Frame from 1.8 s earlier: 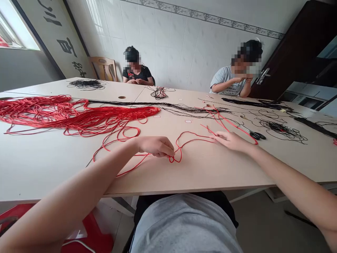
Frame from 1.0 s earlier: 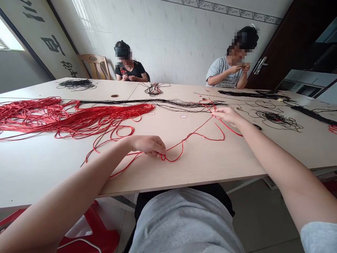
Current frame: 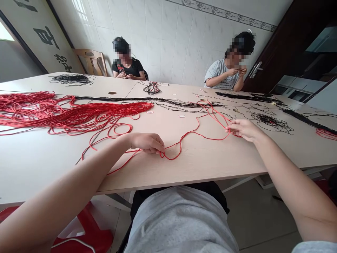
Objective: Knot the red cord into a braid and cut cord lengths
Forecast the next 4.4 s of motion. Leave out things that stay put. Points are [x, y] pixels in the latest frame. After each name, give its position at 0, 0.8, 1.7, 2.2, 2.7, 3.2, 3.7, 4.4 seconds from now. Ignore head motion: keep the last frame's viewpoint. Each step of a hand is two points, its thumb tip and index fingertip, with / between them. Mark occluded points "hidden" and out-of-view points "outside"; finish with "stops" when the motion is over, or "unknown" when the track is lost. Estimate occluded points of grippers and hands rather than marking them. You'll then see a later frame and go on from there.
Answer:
red cord with knotted braid: [163, 154] [167, 136] [170, 141] [166, 132] [164, 126] [165, 127] [168, 124] [175, 144]
left hand: [165, 152]/[158, 156] [168, 133]/[157, 137] [171, 139]/[164, 145] [164, 130]/[157, 134] [163, 125]/[160, 131] [164, 124]/[164, 129] [167, 123]/[166, 129] [179, 143]/[172, 150]
right hand: [228, 128]/[229, 128] [174, 157]/[174, 162] [171, 136]/[172, 151] unknown

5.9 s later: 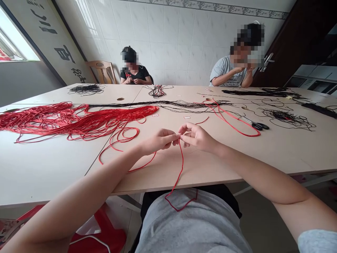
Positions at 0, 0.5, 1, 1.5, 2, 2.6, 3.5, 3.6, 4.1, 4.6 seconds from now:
red cord with knotted braid: [179, 138] [179, 137] [180, 139] [181, 139] [178, 134] [176, 136] [180, 137] [180, 137] [181, 141] [177, 131]
left hand: [180, 135]/[176, 146] [177, 140]/[176, 146] [179, 140]/[178, 146] [182, 140]/[178, 144] [180, 134]/[176, 141] [177, 137]/[172, 142] [179, 139]/[178, 143] [180, 139]/[178, 143] [181, 141]/[178, 145] [178, 131]/[172, 139]
right hand: [182, 137]/[180, 134] [186, 139]/[184, 138] [184, 140]/[179, 139] [183, 139]/[181, 139] [180, 139]/[189, 141] [183, 142]/[180, 135] [183, 140]/[179, 140] [182, 140]/[179, 140] [186, 132]/[199, 133] [189, 123]/[196, 123]

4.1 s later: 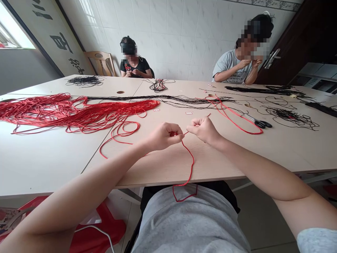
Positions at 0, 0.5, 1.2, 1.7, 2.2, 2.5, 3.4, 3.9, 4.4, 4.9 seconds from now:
red cord with knotted braid: [183, 136] [179, 126] [181, 129] [179, 127] [179, 136] [181, 133] [178, 124] [180, 127] [177, 125] [175, 127]
left hand: [182, 137]/[179, 141] [180, 126]/[174, 135] [181, 130]/[175, 139] [179, 127]/[176, 136] [180, 124]/[181, 144] [184, 133]/[179, 142] [178, 121]/[173, 129] [179, 126]/[173, 135] [175, 122]/[166, 130] [172, 122]/[172, 131]
right hand: [187, 128]/[201, 129] [191, 118]/[198, 119] [182, 127]/[193, 130] [184, 128]/[200, 130] [183, 136]/[186, 142] [181, 128]/[197, 131] [185, 119]/[182, 128] [181, 125]/[196, 130] [187, 134]/[186, 130] [187, 131]/[185, 135]

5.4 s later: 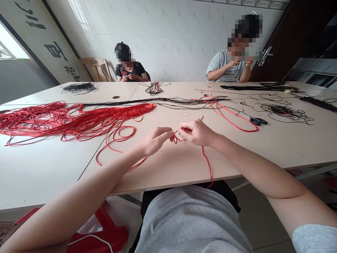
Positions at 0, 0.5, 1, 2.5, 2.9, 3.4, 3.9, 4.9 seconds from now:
red cord with knotted braid: [175, 138] [175, 148] [174, 138] [171, 145] [172, 144] [172, 143] [172, 143] [173, 135]
left hand: [174, 133]/[172, 143] [177, 145]/[169, 152] [173, 135]/[168, 142] [173, 143]/[166, 148] [173, 141]/[168, 148] [173, 141]/[166, 146] [173, 140]/[169, 147] [172, 135]/[164, 138]
right hand: [181, 134]/[184, 138] [223, 115]/[226, 123] [211, 158]/[214, 151] [236, 129]/[238, 128] [215, 110]/[210, 105] [210, 114]/[210, 108] [201, 124]/[201, 124] [179, 142]/[182, 135]

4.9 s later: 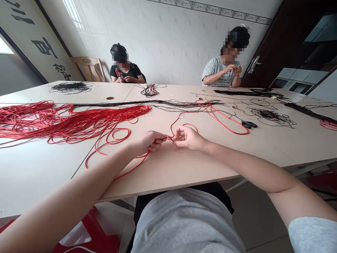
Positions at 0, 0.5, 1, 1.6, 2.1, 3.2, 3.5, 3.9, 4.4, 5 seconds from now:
red cord with knotted braid: [169, 138] [168, 137] [167, 133] [171, 134] [177, 153] [173, 146] [175, 143] [177, 140] [174, 142] [176, 143]
left hand: [168, 138]/[160, 141] [169, 136]/[164, 142] [167, 130]/[165, 137] [169, 128]/[168, 135] [180, 155]/[171, 161] [172, 143]/[166, 149] [175, 142]/[170, 147] [178, 141]/[174, 145] [178, 148]/[173, 150] [180, 148]/[172, 151]
right hand: [175, 145]/[177, 138] [182, 132]/[183, 133] unknown

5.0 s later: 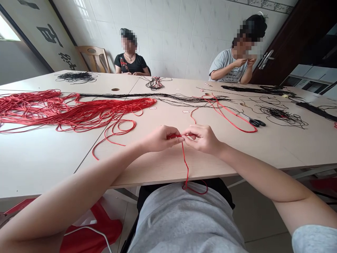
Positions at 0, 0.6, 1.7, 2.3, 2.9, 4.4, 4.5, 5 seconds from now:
red cord with knotted braid: [181, 136] [179, 131] [179, 139] [181, 135] [182, 134] [179, 129] stops
left hand: [185, 142]/[177, 145] [182, 132]/[178, 138] [180, 139]/[173, 145] [179, 134]/[179, 141] [178, 136]/[180, 140] [180, 128]/[173, 137] [180, 130]/[173, 139] [182, 125]/[178, 138]
right hand: [185, 138]/[183, 139] [188, 134]/[192, 131] [182, 138]/[186, 144] [183, 139]/[180, 143] [185, 135]/[188, 145] [182, 130]/[191, 136] [182, 127]/[189, 134] [187, 130]/[189, 130]

